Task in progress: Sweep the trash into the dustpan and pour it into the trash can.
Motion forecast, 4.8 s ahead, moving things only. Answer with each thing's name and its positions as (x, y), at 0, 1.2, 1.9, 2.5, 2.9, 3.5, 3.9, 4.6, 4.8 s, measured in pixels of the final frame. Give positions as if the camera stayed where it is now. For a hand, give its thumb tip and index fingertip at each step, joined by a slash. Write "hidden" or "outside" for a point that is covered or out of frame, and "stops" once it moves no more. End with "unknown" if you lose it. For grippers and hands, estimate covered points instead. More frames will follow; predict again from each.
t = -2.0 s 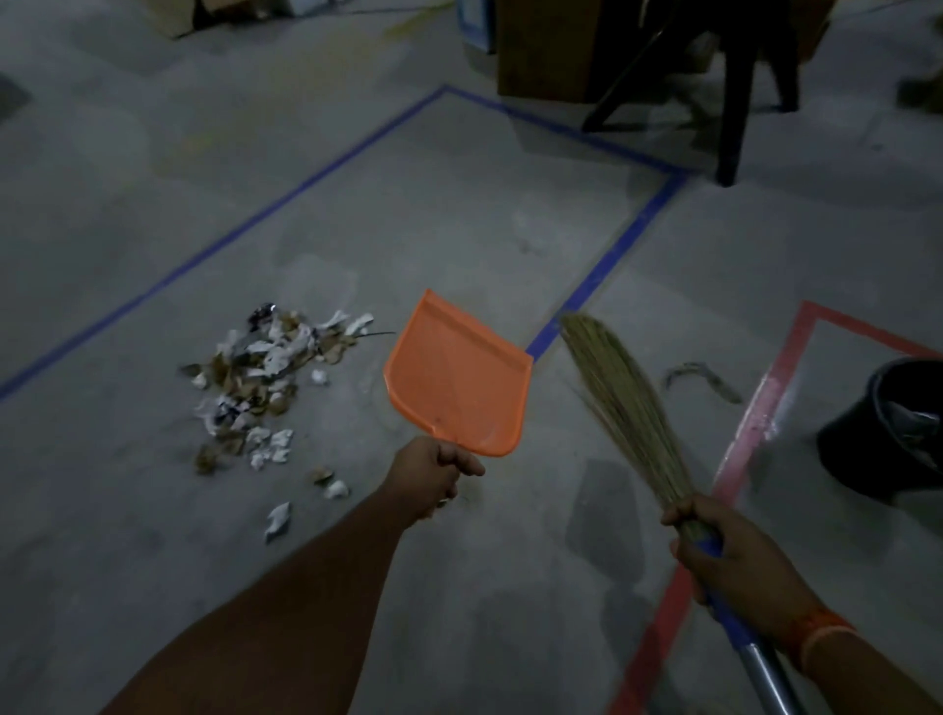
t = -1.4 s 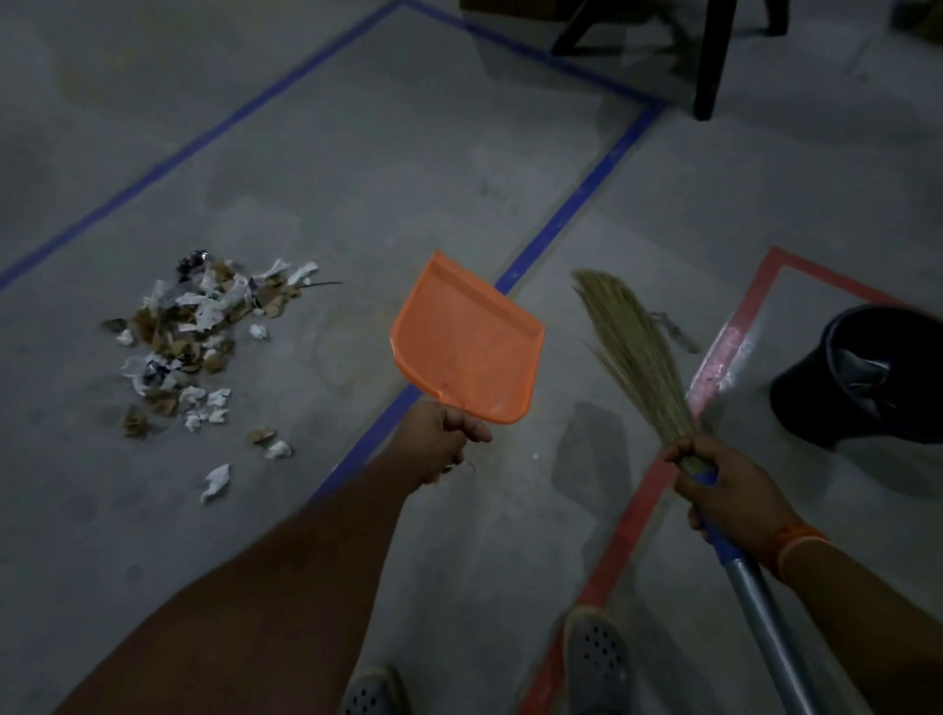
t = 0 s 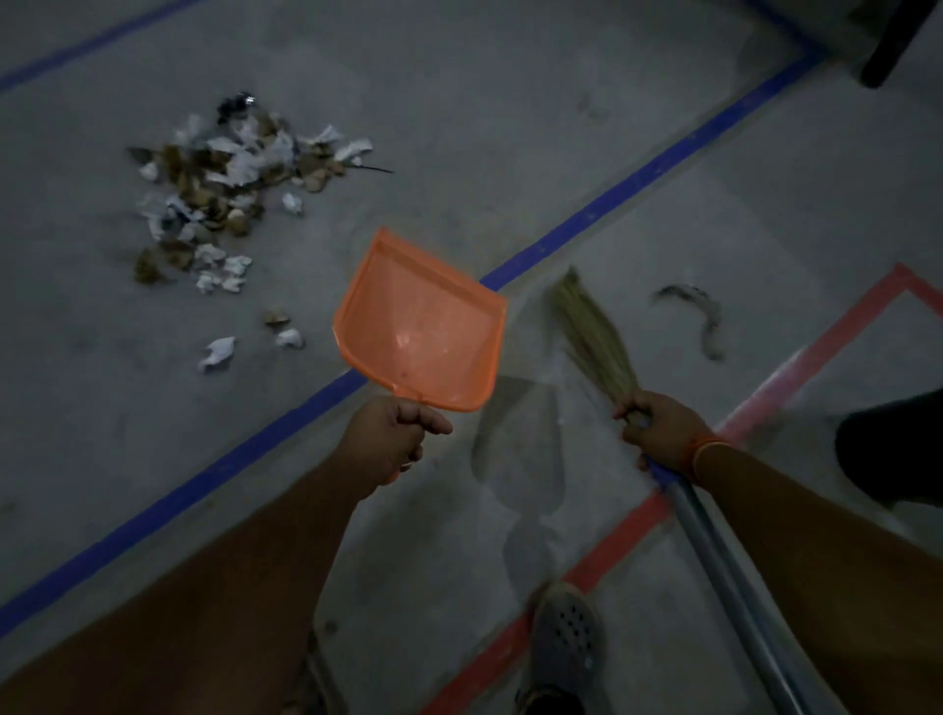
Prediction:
orange plastic dustpan: (420, 324) (478, 324) (8, 365) outside outside outside outside (26, 291) (47, 289)
straw broom with metal handle: (634, 405) (662, 399) (299, 320) (238, 382) (252, 316) (288, 314) (266, 245) (245, 241) (270, 251)
pile of crumpled paper and cardboard scraps: (228, 177) (228, 177) (228, 177) (228, 177) (228, 177) (228, 177) (228, 177) (178, 175) (166, 177)
left hand: (408, 433)/(442, 431) (463, 426)/(493, 423) (47, 476)/(75, 459) (7, 509)/(30, 488) (11, 502)/(39, 478) (12, 480)/(43, 461) outside/(3, 396) (3, 363)/(21, 363) (20, 355)/(34, 358)
right hand: (630, 434)/(619, 421) (655, 420)/(644, 409) (312, 352)/(300, 344) (263, 408)/(252, 406) (273, 345)/(261, 340) (298, 346)/(291, 339) (277, 279)/(262, 273) (249, 268)/(240, 260) (272, 278)/(264, 268)

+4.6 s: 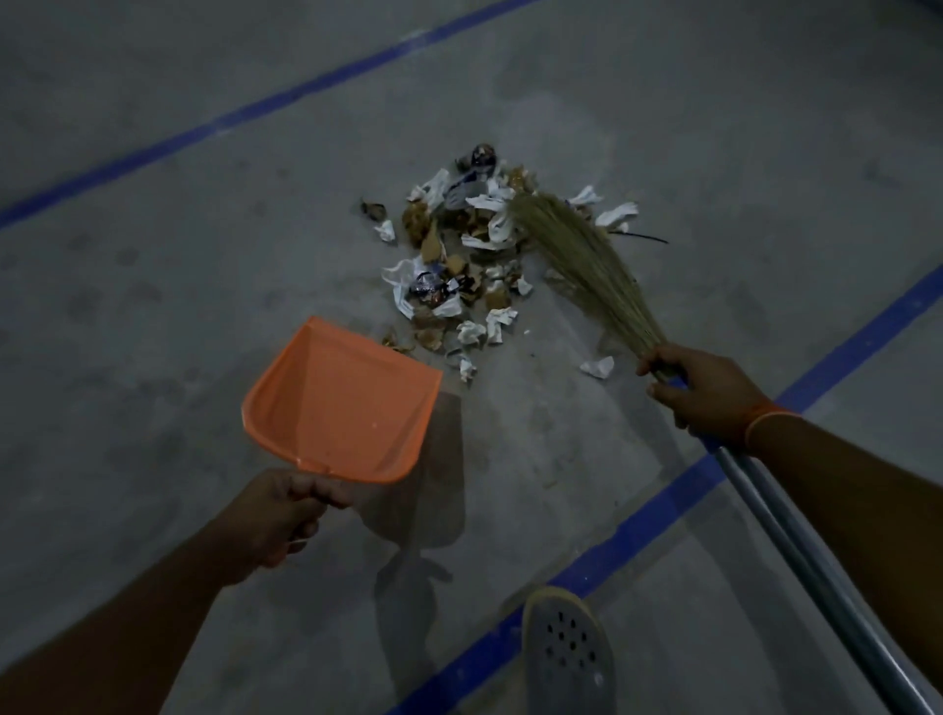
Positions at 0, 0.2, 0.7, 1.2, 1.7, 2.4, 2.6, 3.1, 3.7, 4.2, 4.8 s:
orange plastic dustpan: (342, 402) (362, 398) (360, 442) (343, 440) (333, 443) (358, 425) (367, 419) (362, 422) (365, 421) (360, 424) (358, 442)
straw broom with metal handle: (653, 349) (681, 364) (688, 470) (662, 489) (608, 400) (569, 340) (564, 366) (599, 409) (542, 386) (548, 470) (621, 462)
pile of crumpled paper and cardboard scraps: (464, 243) (469, 249) (469, 293) (440, 316) (444, 307) (458, 294) (461, 301) (425, 374) (407, 358) (349, 429) (356, 424)
left hand: (316, 507)/(341, 509) (326, 491)/(346, 496) (302, 521)/(320, 529) (296, 514)/(311, 523) (289, 526)/(302, 531) (316, 503)/(336, 505) (328, 496)/(347, 499) (319, 500)/(340, 502) (317, 494)/(339, 494) (331, 491)/(351, 490) (289, 520)/(307, 523)
right hand: (653, 386)/(641, 375) (675, 399)/(665, 385) (689, 504)/(680, 495) (678, 545)/(663, 528) (631, 445)/(615, 435) (587, 375)/(576, 367) (587, 399)/(575, 395) (620, 451)/(605, 445) (564, 416)/(552, 413) (579, 509)/(565, 504) (641, 508)/(627, 499)

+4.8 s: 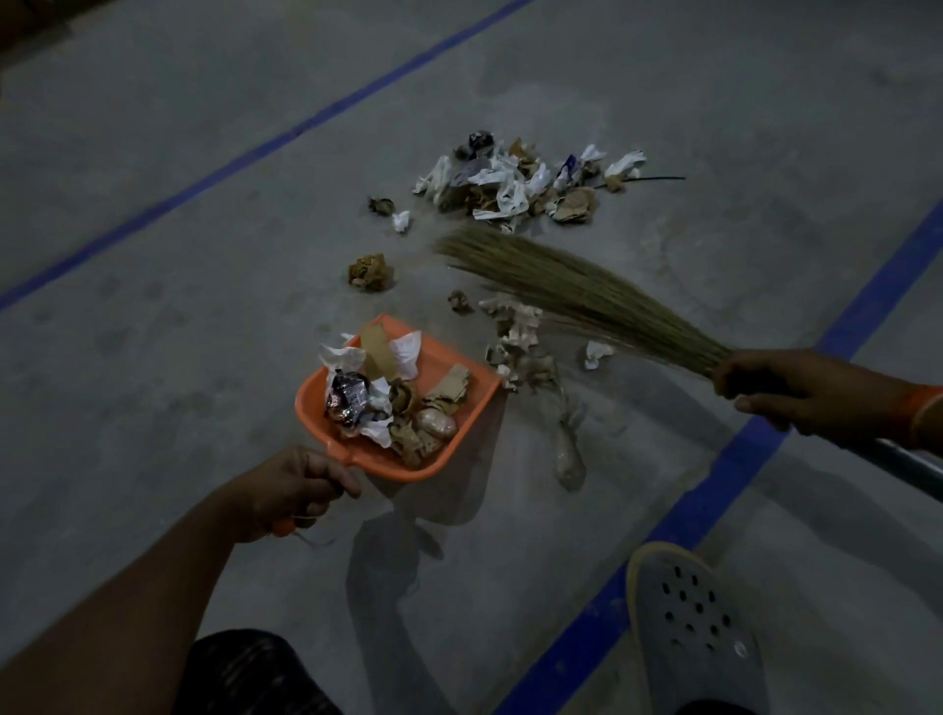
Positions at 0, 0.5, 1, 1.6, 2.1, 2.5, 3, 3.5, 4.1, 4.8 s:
orange plastic dustpan: (396, 402) (411, 434) (420, 427) (376, 465) (362, 536) (419, 547) (526, 435) outside hidden hidden
straw broom with metal handle: (700, 355) (677, 413) (639, 447) (757, 509) (744, 587) (666, 650) (771, 563) hidden hidden hidden
pile of crumpled paper and cardboard scraps: (392, 395) (406, 429) (413, 419) (375, 460) (356, 536) (417, 549) (535, 440) hidden hidden hidden
left hand: (331, 496)/(352, 497) (335, 521)/(353, 523) (364, 499)/(385, 504) (305, 567)/(319, 573) (290, 648)/(311, 653) (377, 654)/(405, 651) (499, 531)/(533, 526) outside unknown
right hand: (738, 402)/(718, 394) (711, 457)/(692, 450) (679, 493)/(662, 488) (813, 596)/(784, 576) (794, 667)/(772, 656) outside/(685, 714) (800, 642)/(778, 622) unknown

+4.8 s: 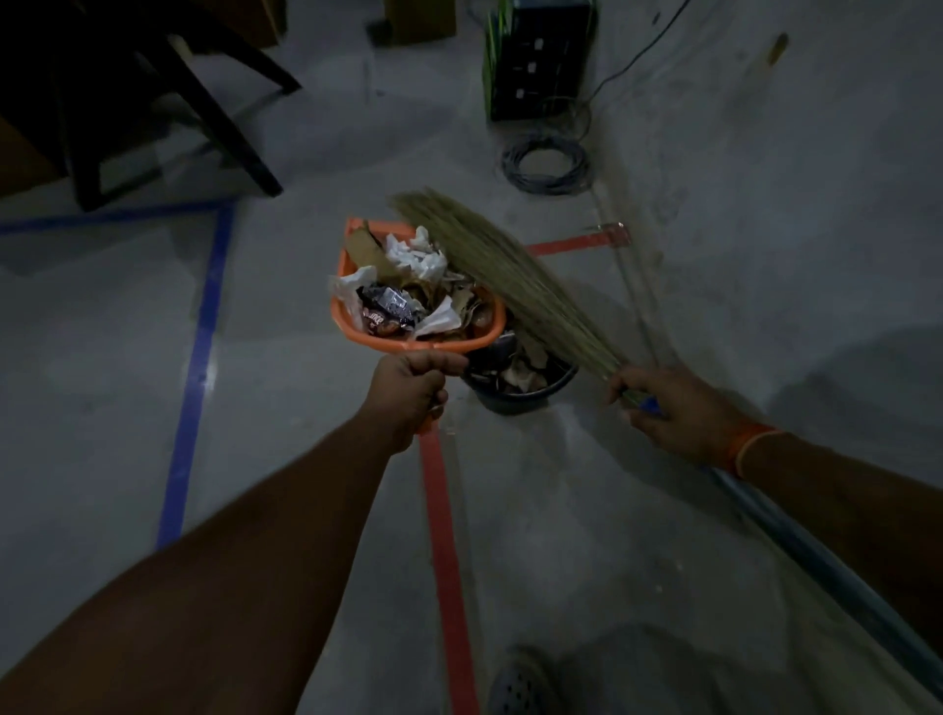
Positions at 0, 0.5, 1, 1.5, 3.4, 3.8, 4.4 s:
orange plastic dustpan: (417, 292) (454, 288) (469, 298) (470, 315) hidden hidden (397, 334)
straw broom with metal handle: (603, 363) (634, 347) (667, 356) (677, 369) (686, 378) (680, 373) (637, 371)
pile of crumpled paper and cardboard scraps: (411, 286) (444, 289) (461, 301) (475, 316) (526, 342) stops
left hand: (432, 386)/(461, 371) (462, 373)/(491, 359) (462, 388)/(488, 384) (477, 379)/(493, 387) unknown
right hand: (624, 413)/(610, 403) (648, 398)/(637, 385) (676, 406)/(669, 395) (687, 422)/(677, 408) (696, 432)/(686, 419) (687, 425)/(680, 414) (638, 420)/(633, 407)

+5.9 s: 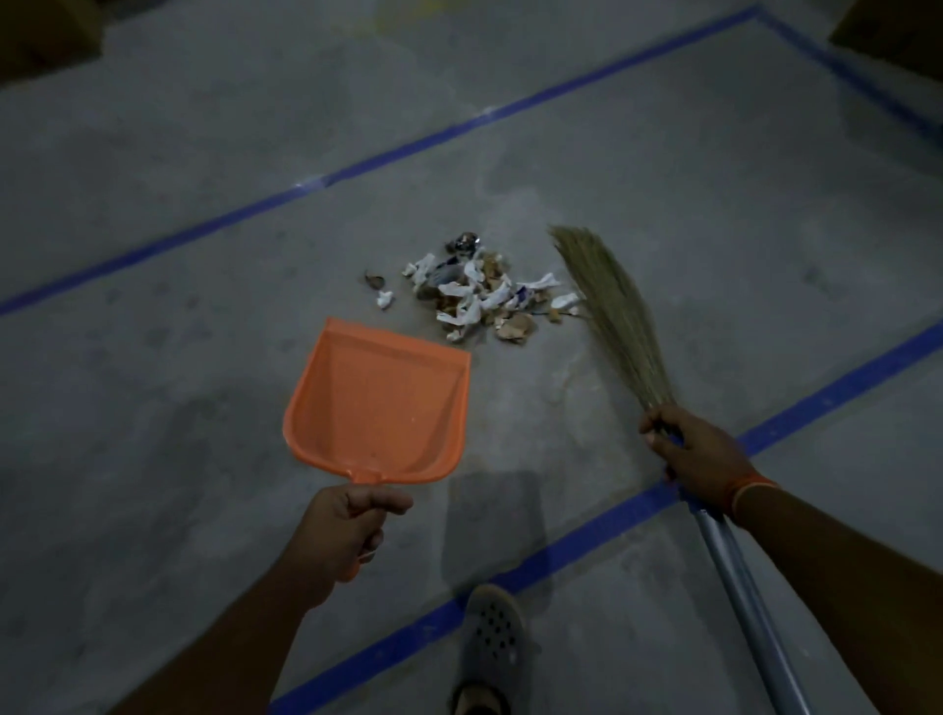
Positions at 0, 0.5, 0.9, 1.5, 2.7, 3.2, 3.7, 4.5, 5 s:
orange plastic dustpan: (379, 404) (417, 394) (402, 418) (354, 442) (282, 479) (277, 488) (305, 462) (276, 472) (295, 448)
straw broom with metal handle: (654, 398) (604, 399) (556, 435) (539, 457) (512, 484) (490, 486) (460, 497) (462, 418) (465, 349)
pile of crumpled paper and cardboard scraps: (474, 289) (474, 289) (457, 301) (423, 329) (386, 351) (382, 356) (372, 367) (357, 358) (365, 348)
left hand: (377, 509)/(404, 506) (397, 464)/(411, 465) (374, 477)/(383, 477) (320, 499)/(335, 500) (229, 543)/(241, 545) (227, 545)/(241, 546) (262, 517)/(277, 516) (235, 529)/(250, 527) (259, 508)/(273, 503)
right hand: (652, 434)/(647, 435) (597, 419)/(593, 418) (558, 463)/(554, 463) (546, 488)/(538, 485) (520, 517)/(511, 511) (500, 517)/(491, 516) (470, 529)/(464, 530) (477, 448)/(469, 447) (482, 373)/(477, 371)

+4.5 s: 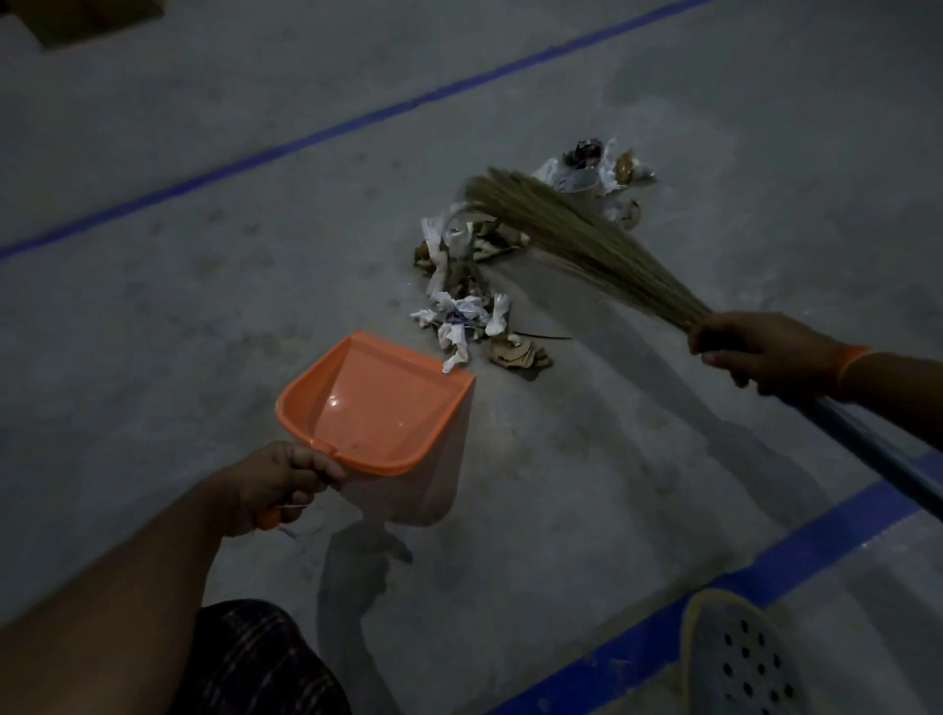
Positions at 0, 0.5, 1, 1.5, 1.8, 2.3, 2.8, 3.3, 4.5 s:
orange plastic dustpan: (376, 404) (401, 374) (416, 355) (446, 339) (499, 282) (775, 163) hidden hidden hidden
straw broom with metal handle: (681, 308) (648, 234) (610, 319) (659, 364) (723, 351) outside hidden hidden hidden
pile of crumpled paper and cardboard scraps: (464, 280) (467, 279) (448, 308) (456, 331) (494, 280) (738, 179) hidden hidden hidden
left hand: (315, 488)/(339, 483) (348, 459)/(372, 449) (384, 428)/(406, 419) (417, 412)/(439, 405) (468, 364)/(492, 360) (711, 276)/(753, 277) unknown
right hand: (709, 355)/(696, 353) (674, 268)/(664, 266) (646, 354)/(638, 351) (704, 405)/(689, 402) (759, 398)/(749, 396) outside unknown

